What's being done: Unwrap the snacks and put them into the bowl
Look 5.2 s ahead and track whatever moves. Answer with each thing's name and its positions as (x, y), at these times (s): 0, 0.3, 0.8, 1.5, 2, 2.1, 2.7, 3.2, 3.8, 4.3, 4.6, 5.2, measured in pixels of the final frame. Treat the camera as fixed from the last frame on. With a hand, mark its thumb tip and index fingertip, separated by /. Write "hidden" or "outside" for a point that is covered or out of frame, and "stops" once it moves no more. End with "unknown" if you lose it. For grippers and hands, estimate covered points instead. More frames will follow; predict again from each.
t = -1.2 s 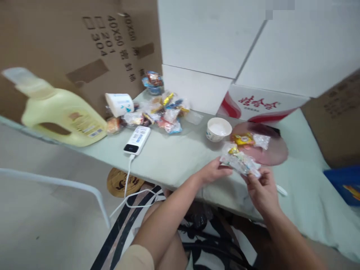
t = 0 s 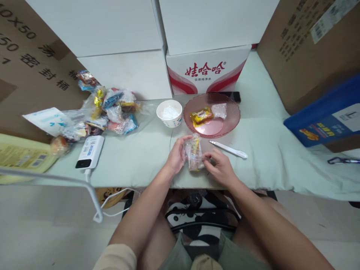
white utility knife: (229, 149) (229, 149) (229, 149) (229, 149) (223, 154) (213, 159) (198, 153) (213, 150) stops
clear plastic wrap: (194, 153) (202, 155) (202, 157) (183, 146) (177, 144) (178, 145) (184, 146) (173, 148) (184, 163) (187, 160) (189, 169) (189, 176)
yellow and white snack packets: (195, 153) (201, 154) (201, 156) (185, 143) (177, 140) (177, 140) (182, 141) (176, 147) (188, 159) (187, 155) (188, 158) (192, 165)
left hand: (185, 138)/(192, 138) (202, 153)/(203, 143) (202, 158)/(199, 142) (188, 145)/(178, 141) (182, 143)/(167, 134) (184, 144)/(174, 136) (189, 146)/(181, 139) (174, 142)/(164, 137) (166, 143)/(166, 146) (172, 160)/(173, 147) (171, 155)/(171, 159) (176, 147)/(174, 151)
right hand: (205, 160)/(201, 160) (209, 160)/(205, 161) (207, 154)/(205, 146) (193, 169)/(185, 158) (229, 158)/(226, 155) (220, 163)/(216, 162) (201, 161)/(198, 165) (219, 155)/(217, 155) (212, 164)/(206, 160) (210, 167)/(207, 162) (210, 162)/(210, 164) (196, 165)/(186, 156)

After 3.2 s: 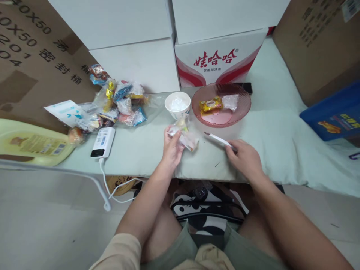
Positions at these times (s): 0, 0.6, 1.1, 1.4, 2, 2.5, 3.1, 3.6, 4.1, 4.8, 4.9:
clear plastic wrap: (183, 135) (194, 150) (196, 148) (198, 158) (198, 163) (193, 155) (200, 158) (196, 161) (192, 158) (201, 154) (202, 156)
yellow and white snack packets: (184, 137) (196, 149) (195, 145) (196, 148) (200, 156) (237, 152) (216, 107) (211, 114) (215, 112) stops
left hand: (183, 131)/(172, 128) (174, 133)/(174, 137) (180, 150)/(181, 137) (179, 145)/(179, 150) (184, 138)/(182, 141) (173, 137)/(173, 143) (176, 140)/(178, 144) (175, 138)/(181, 139) (166, 152)/(168, 144) (179, 163)/(191, 163) (180, 164)/(189, 153)
right hand: (227, 146)/(225, 147) (220, 154)/(214, 150) (219, 157)/(216, 152) (219, 153)/(218, 155) (204, 156)/(194, 146) (222, 156)/(225, 139) (217, 106)/(212, 92) (214, 125)/(207, 122) (217, 174)/(213, 155) (226, 191)/(217, 185) (226, 182)/(221, 182)

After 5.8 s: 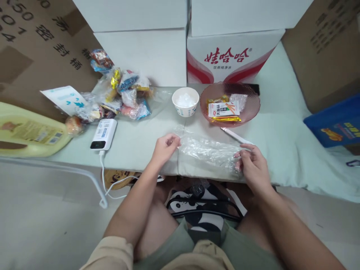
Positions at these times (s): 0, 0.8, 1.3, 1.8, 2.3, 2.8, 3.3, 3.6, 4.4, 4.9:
clear plastic wrap: (208, 152) (204, 149) (198, 165) (195, 149) (200, 148) (201, 144) (207, 146) (203, 154) (207, 148) (208, 146)
left hand: (183, 138)/(179, 143) (177, 135)/(176, 136) (178, 140)/(183, 128) (185, 131)/(182, 120) (199, 141)/(198, 139) (194, 139)/(194, 134) (189, 138)/(191, 140) (191, 138)/(191, 142) (203, 143)/(203, 137) (202, 142)/(201, 138)
right hand: (240, 149)/(239, 148) (232, 148)/(238, 139) (221, 176)/(218, 156) (206, 143)/(204, 144) (209, 143)/(206, 142) (215, 143)/(209, 136) (224, 141)/(219, 142) (225, 145)/(216, 142) (217, 143)/(217, 140) (216, 143)/(215, 142)

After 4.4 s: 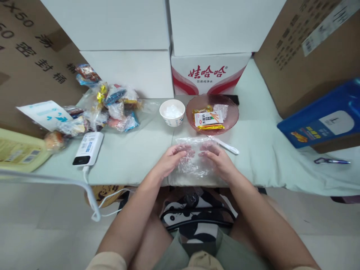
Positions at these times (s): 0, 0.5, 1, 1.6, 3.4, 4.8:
clear plastic wrap: (195, 157) (195, 155) (194, 159) (200, 145) hidden hidden
clear plastic wrap: (116, 110) (116, 110) (116, 110) (116, 110) (116, 110) (176, 142)
left hand: (190, 153)/(191, 147) (190, 152)/(189, 148) (178, 148)/(180, 152) (184, 150)/(179, 145) (173, 156)/(172, 157) (176, 157)/(182, 157)
right hand: (202, 152)/(203, 149) (202, 152)/(202, 151) (214, 145)/(212, 153) (203, 154)/(208, 151) (161, 111)/(164, 110) (171, 149)/(182, 140)

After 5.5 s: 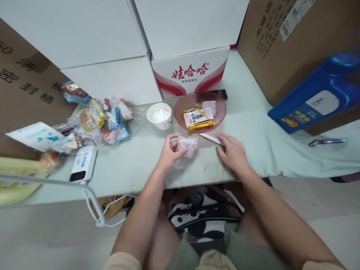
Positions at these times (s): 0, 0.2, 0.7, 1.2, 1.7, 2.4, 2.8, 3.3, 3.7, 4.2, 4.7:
white utility knife: (214, 140) (211, 143) (194, 150) (212, 148) (214, 140) (222, 141) stops
clear plastic wrap: (187, 146) (180, 146) (176, 150) (177, 148) (179, 151) (184, 156) (183, 155) (187, 149) (186, 150) (187, 155) (187, 158)
small pinkish-brown snack packet: (187, 146) (179, 146) (174, 151) (175, 149) (178, 152) (185, 161) (186, 160) (185, 150) (185, 151) (187, 153) (188, 155)
left hand: (189, 149)/(178, 139) (180, 149)/(174, 141) (179, 158)/(171, 139) (175, 151)/(169, 138) (175, 148)/(176, 150) (180, 151)/(177, 150) (174, 146)/(171, 150) (160, 152)/(159, 145) (164, 148)/(165, 148) (167, 160)/(162, 149) (168, 165)/(166, 155)
right hand: (219, 146)/(216, 138) (216, 147)/(212, 144) (200, 155)/(195, 154) (215, 151)/(209, 150) (215, 148)/(211, 143) (197, 162)/(191, 158) (199, 157)/(191, 155) (220, 148)/(216, 149) (205, 151)/(203, 147) (203, 171)/(198, 168) (200, 165)/(200, 155)

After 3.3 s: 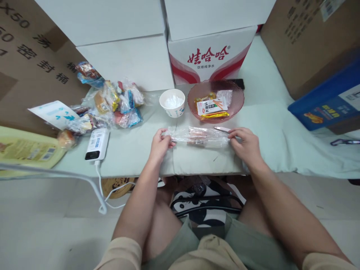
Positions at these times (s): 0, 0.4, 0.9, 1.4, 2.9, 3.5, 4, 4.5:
clear plastic wrap: (198, 137) (198, 138) (198, 142) (198, 145) (202, 154) (194, 150) (198, 158) (197, 155)
small pinkish-brown snack packet: (197, 137) (197, 138) (199, 140) (200, 142) (205, 144) (202, 142) (205, 151) (205, 151)
left hand: (171, 138)/(170, 131) (175, 133)/(176, 133) (178, 145)/(173, 135) (180, 150)/(179, 141) (189, 147)/(188, 151) (171, 134)/(168, 135) (191, 143)/(185, 133) (186, 130)/(181, 120)
right hand: (233, 138)/(229, 139) (217, 140)/(216, 135) (214, 159)/(209, 156) (211, 153)/(211, 143) (215, 153)/(209, 148) (212, 144)/(208, 137) (212, 144)/(211, 130) (221, 140)/(217, 129)

